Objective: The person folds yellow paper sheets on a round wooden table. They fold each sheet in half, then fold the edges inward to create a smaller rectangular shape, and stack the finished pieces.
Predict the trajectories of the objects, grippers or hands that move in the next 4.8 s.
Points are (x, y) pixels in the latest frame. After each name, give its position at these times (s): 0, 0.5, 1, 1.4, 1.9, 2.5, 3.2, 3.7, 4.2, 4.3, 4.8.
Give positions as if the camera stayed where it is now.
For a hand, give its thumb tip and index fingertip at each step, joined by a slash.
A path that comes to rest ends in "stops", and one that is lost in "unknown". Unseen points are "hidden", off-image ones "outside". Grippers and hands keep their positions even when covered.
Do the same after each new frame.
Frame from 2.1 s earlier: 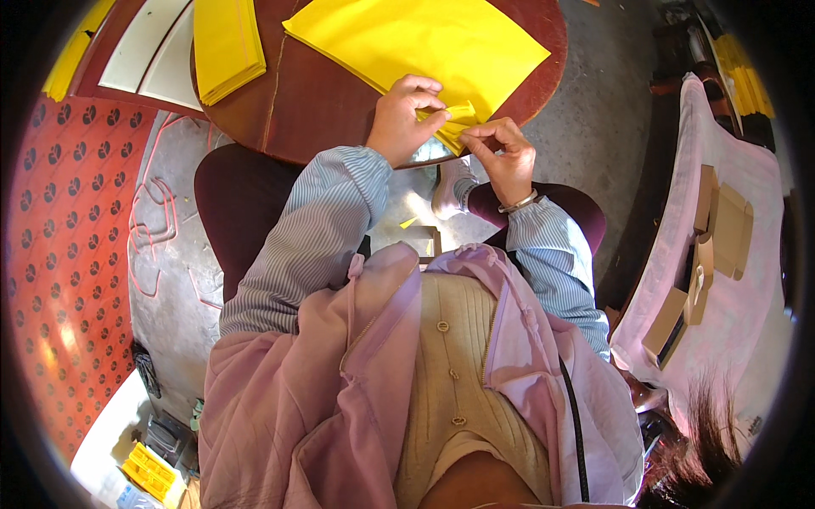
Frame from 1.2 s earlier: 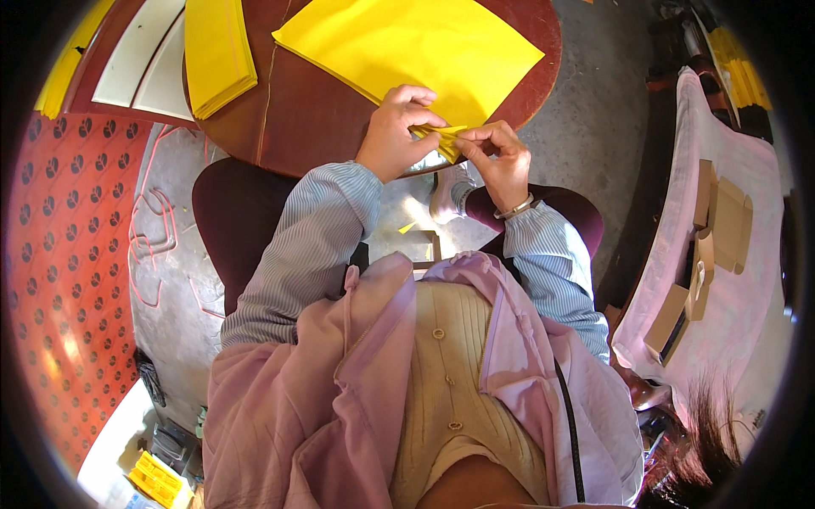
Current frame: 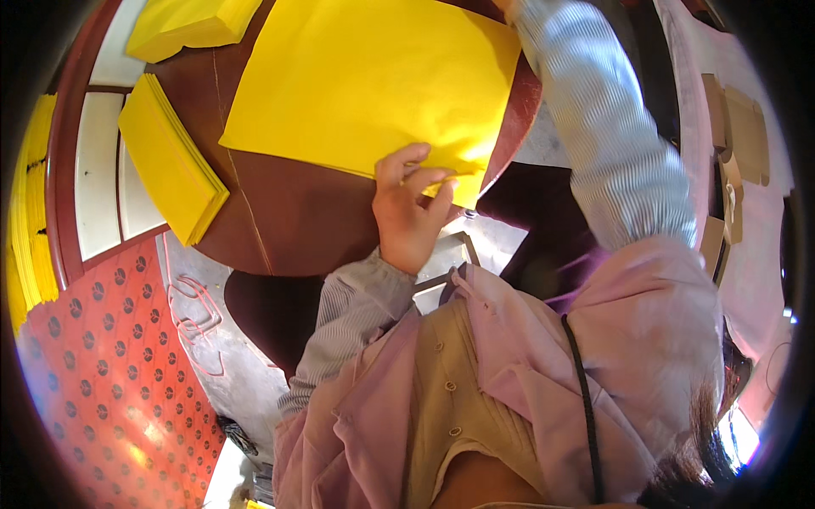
left hand: (449, 185)/(444, 177) (440, 165)/(429, 157) (434, 161)/(425, 149) (437, 160)/(428, 151) (434, 156)/(426, 146) (438, 153)/(428, 144) (441, 156)/(431, 148) (434, 163)/(433, 151) (437, 154)/(428, 145) stops
right hand: outside (475, 187)/(466, 173) (469, 170)/(470, 161) stops

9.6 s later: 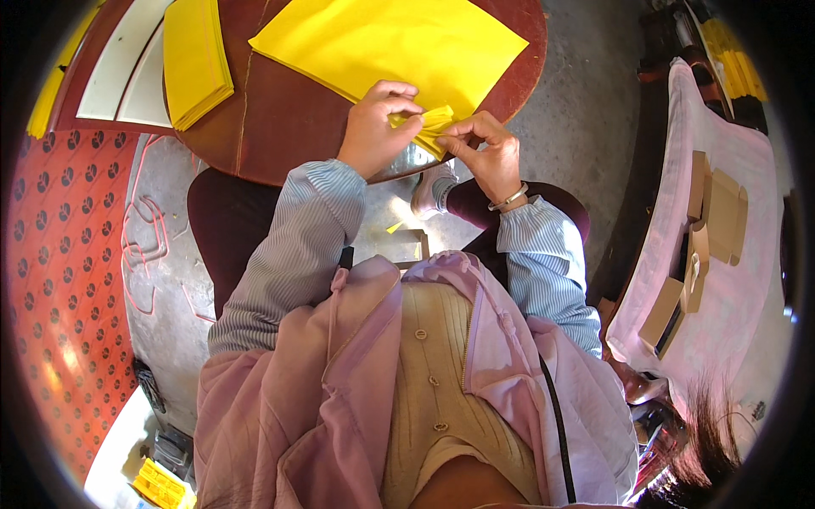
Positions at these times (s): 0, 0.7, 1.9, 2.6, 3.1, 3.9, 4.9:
bunch of yellow paper sheets: (391, 50) (393, 49) (393, 49) (393, 39) (393, 45) (394, 82) (396, 75)
left hand: (419, 123)/(418, 112) (415, 129)/(419, 118) (423, 128)/(418, 118) (409, 119)/(419, 112) (384, 77)/(387, 64) (289, 83)/(281, 41) (300, 79)/(261, 38)
right hand: (441, 140)/(448, 132) (441, 139)/(448, 131) (446, 137)/(448, 129) (441, 145)/(436, 114) (463, 139)/(439, 115) (513, 108)/(505, 103) (490, 107)/(517, 85)

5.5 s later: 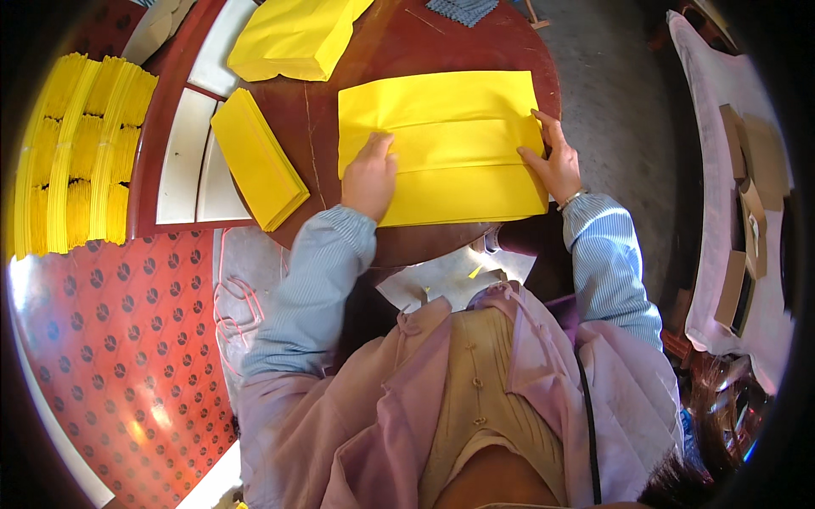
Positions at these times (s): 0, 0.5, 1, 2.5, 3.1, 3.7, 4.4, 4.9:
bunch of yellow paper sheets: (441, 145) (444, 141) (440, 138) (442, 149) (440, 159) (431, 161) (432, 146) (431, 146)
left hand: (402, 160)/(394, 137) (422, 152)/(392, 121) (381, 152)/(345, 130) (416, 110)/(442, 93) (467, 168)/(476, 133) (375, 200)/(384, 179) (362, 184)/(338, 161) (355, 179)/(326, 162)
right hand: (520, 148)/(535, 112) (431, 172)/(440, 133) (493, 166)/(508, 129) (505, 141)/(516, 116) (532, 174)/(527, 138) (527, 173)/(509, 150) (527, 155)/(531, 118) (527, 148)/(538, 114)

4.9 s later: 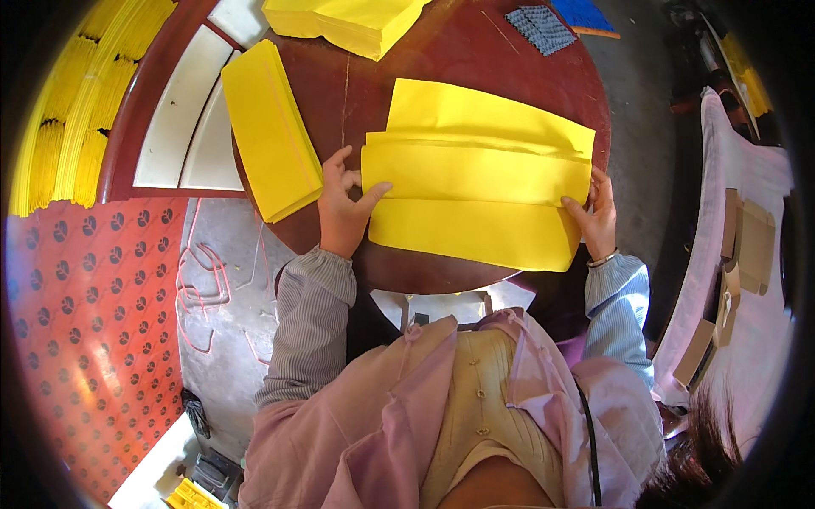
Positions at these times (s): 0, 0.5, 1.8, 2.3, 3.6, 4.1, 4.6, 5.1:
left hand: (383, 184)/(353, 156) (381, 184)/(360, 185) (470, 167)/(444, 125) (451, 163)/(412, 119) (445, 177)/(444, 172) (453, 182)/(441, 182) (440, 186)/(441, 177) (444, 195)/(435, 194)
right hand: (565, 198)/(583, 166) (572, 196)/(594, 176) (510, 178)/(525, 148) (541, 171)/(556, 141) (502, 188)/(504, 181) (503, 199)/(493, 185) (516, 204)/(517, 200) (507, 210)/(508, 199)

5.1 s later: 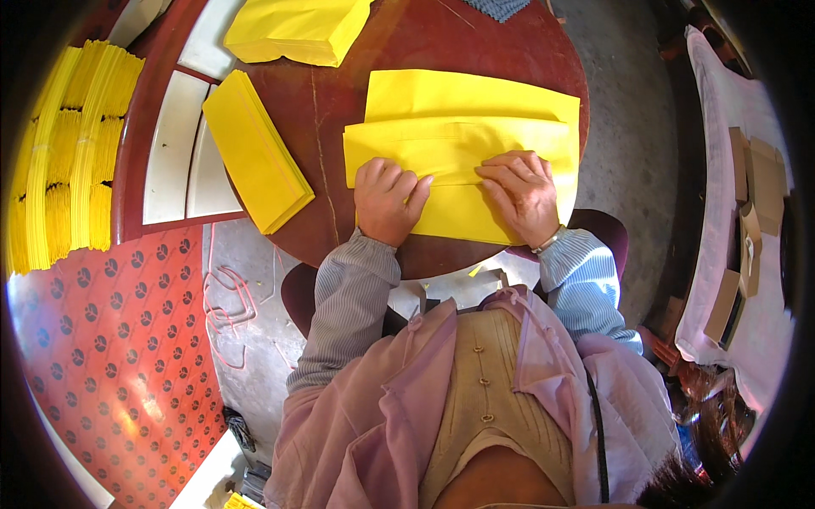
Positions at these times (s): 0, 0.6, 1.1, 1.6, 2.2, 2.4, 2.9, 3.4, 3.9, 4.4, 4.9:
left hand: (423, 180)/(414, 181) (421, 176)/(416, 168) (401, 186)/(401, 172) (401, 191)/(395, 184) (382, 191)/(379, 182) (385, 187)/(386, 179) (381, 197)/(389, 181) (399, 180)/(384, 174) (380, 180)/(380, 159) (447, 169)/(427, 125) (449, 170)/(432, 129)
right hand: (488, 184)/(488, 172) (455, 178)/(454, 166) (530, 186)/(531, 180) (449, 186)/(447, 171) (489, 188)/(490, 177) (456, 184)/(453, 171) (515, 193)/(518, 181) (547, 181)/(551, 170) (556, 179)/(558, 170) (563, 187)/(564, 177) (445, 181)/(446, 140)

